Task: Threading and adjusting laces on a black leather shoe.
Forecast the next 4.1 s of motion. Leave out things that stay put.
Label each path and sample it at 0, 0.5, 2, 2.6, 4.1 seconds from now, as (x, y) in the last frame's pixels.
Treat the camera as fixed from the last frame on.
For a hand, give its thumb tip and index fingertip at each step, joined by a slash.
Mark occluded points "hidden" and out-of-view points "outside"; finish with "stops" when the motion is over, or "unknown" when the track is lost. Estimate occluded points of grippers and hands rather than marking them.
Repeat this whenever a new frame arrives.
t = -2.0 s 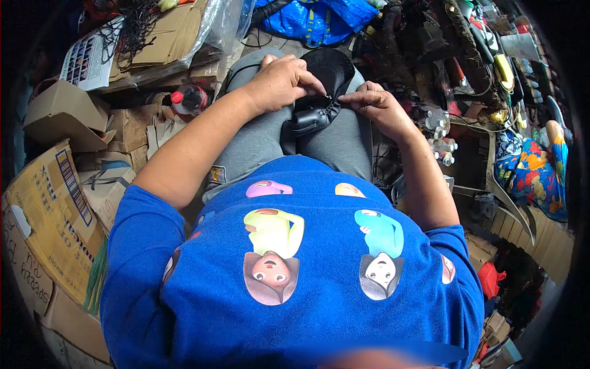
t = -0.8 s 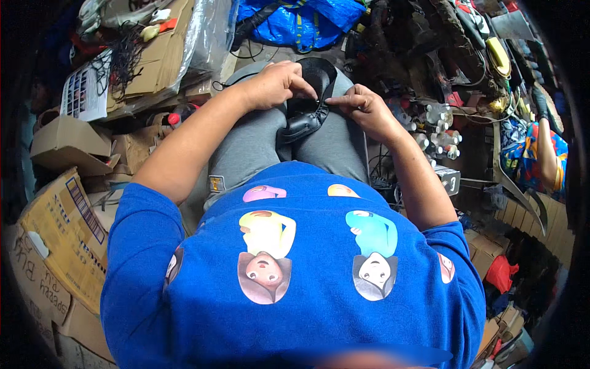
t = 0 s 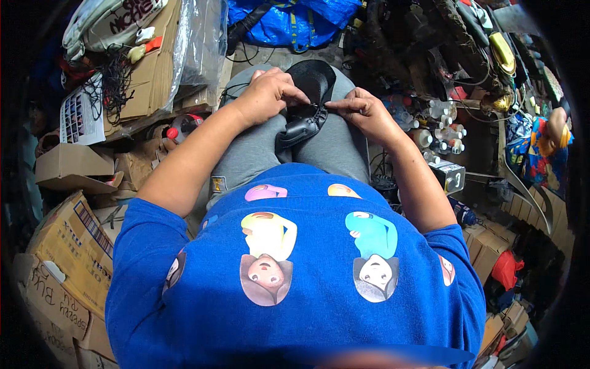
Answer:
left hand: (285, 102)/(304, 102) (296, 114)/(304, 111) (290, 102)/(303, 100) (291, 105)/(304, 102) (302, 105)/(305, 98)
right hand: (344, 117)/(329, 106) (343, 122)/(328, 110) (352, 115)/(332, 106) (346, 115)/(330, 107) (341, 114)/(345, 111)

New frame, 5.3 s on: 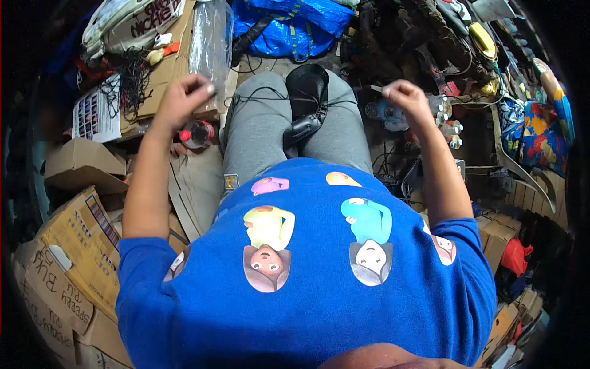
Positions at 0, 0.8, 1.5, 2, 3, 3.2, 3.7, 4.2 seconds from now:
left hand: (215, 90)/(217, 88) (117, 96)/(118, 86) (305, 110)/(301, 103) (240, 99)/(241, 88) (323, 104)/(323, 100) (323, 100)/(323, 98) (318, 108)/(327, 103) (304, 97)/(309, 76)
right hand: (385, 90)/(384, 94) (440, 154)/(440, 142) (348, 111)/(354, 106) (366, 110)/(364, 104) (338, 109)/(335, 103) (338, 109)/(332, 103) (342, 116)/(334, 113) (334, 106)/(331, 103)

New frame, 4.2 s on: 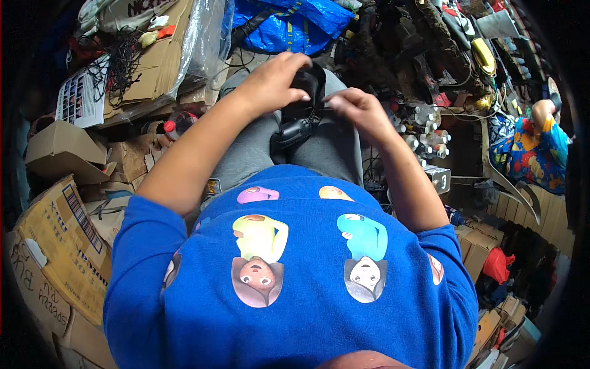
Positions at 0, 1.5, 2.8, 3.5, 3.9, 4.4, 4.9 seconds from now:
black leather shoe: (301, 113) (304, 107) (344, 113) (312, 107) (326, 107) (320, 106) (313, 125)
black shoelace: (315, 109) (314, 118) (334, 123) stops
left hand: (300, 93)/(307, 72) (288, 147)/(288, 123) (320, 155)/(318, 138) (218, 117)/(212, 117) (314, 149)/(317, 122) (320, 147)/(306, 130) (332, 109)/(337, 88)
right hand: (330, 106)/(327, 102) (318, 93)/(332, 82) (355, 113)/(369, 117) (333, 110)/(339, 104) (337, 109)/(346, 112) (334, 108)/(347, 108) (338, 120)/(347, 123)

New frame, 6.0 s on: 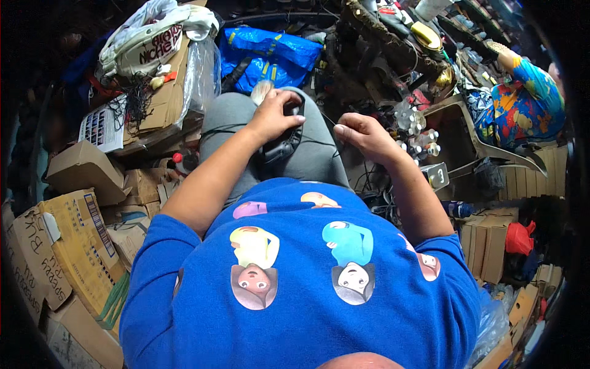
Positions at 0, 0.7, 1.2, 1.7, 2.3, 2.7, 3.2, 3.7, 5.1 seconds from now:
black leather shoe: (286, 135) (296, 123) (294, 134) (292, 133) (292, 133) (294, 133) (292, 132) (293, 130) (298, 132)
black shoelace: (310, 139) (309, 128) (311, 127) (311, 128) (307, 127) (309, 129) (307, 127) (300, 126) (309, 131)
left hand: (302, 120)/(297, 99) (298, 155)/(289, 140) (304, 117)/(305, 102) (305, 121)/(307, 116) (298, 119)/(310, 118) (303, 120)/(310, 115) (297, 124)/(308, 114) (204, 104)/(209, 99) (283, 126)/(296, 122)
right hand: (335, 130)/(338, 136) (306, 113)/(313, 110) (324, 126)/(320, 123) (323, 130)/(318, 126) (318, 133)/(313, 126) (320, 132)/(313, 126) (311, 130)/(312, 125) (312, 125)/(317, 118) (329, 133)/(314, 127)

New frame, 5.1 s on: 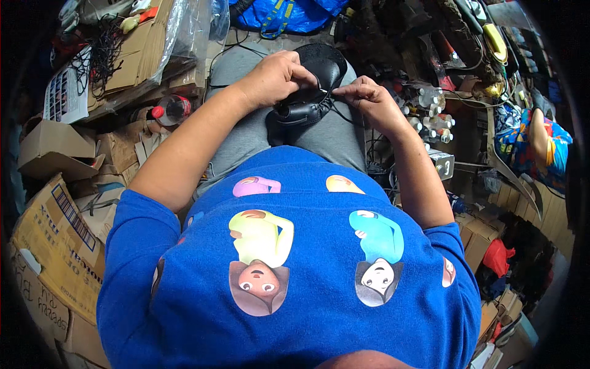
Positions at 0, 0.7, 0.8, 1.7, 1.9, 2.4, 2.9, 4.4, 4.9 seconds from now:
black leather shoe: (312, 92) (310, 87) (311, 88) (307, 90) (301, 90) (296, 88) (296, 88) (300, 91) (303, 92)
left hand: (295, 85)/(313, 83) (307, 91)/(313, 82) (311, 92)/(316, 83) (309, 85)/(312, 83) (300, 84)/(307, 80) (184, 66)/(187, 68) (139, 69)/(140, 59) (321, 86)/(316, 78) (318, 82)/(318, 78)
right hand: (352, 104)/(335, 93) (335, 103)/(331, 90) (333, 100)/(331, 91) (374, 78)/(377, 75) (350, 94)/(351, 89) (398, 90)/(394, 89) (401, 125)/(399, 114) (339, 90)/(337, 81) (331, 96)/(329, 86)

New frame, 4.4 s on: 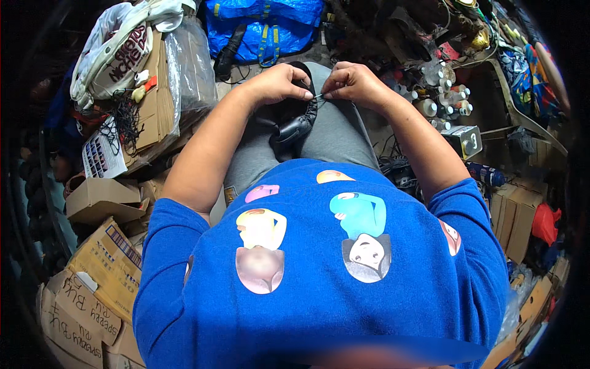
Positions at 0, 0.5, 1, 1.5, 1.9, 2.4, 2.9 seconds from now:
left hand: (311, 100)/(306, 94) (307, 98)/(307, 93) (302, 107)/(312, 98) (299, 91)/(297, 73) (240, 123)/(238, 117) (199, 82)/(207, 93) (264, 120)/(252, 94)
right hand: (329, 98)/(324, 91) (323, 106)/(319, 98) (331, 104)/(323, 106) (321, 99)/(317, 96) (342, 91)/(346, 89) (388, 75)/(389, 96) (327, 76)/(311, 46)

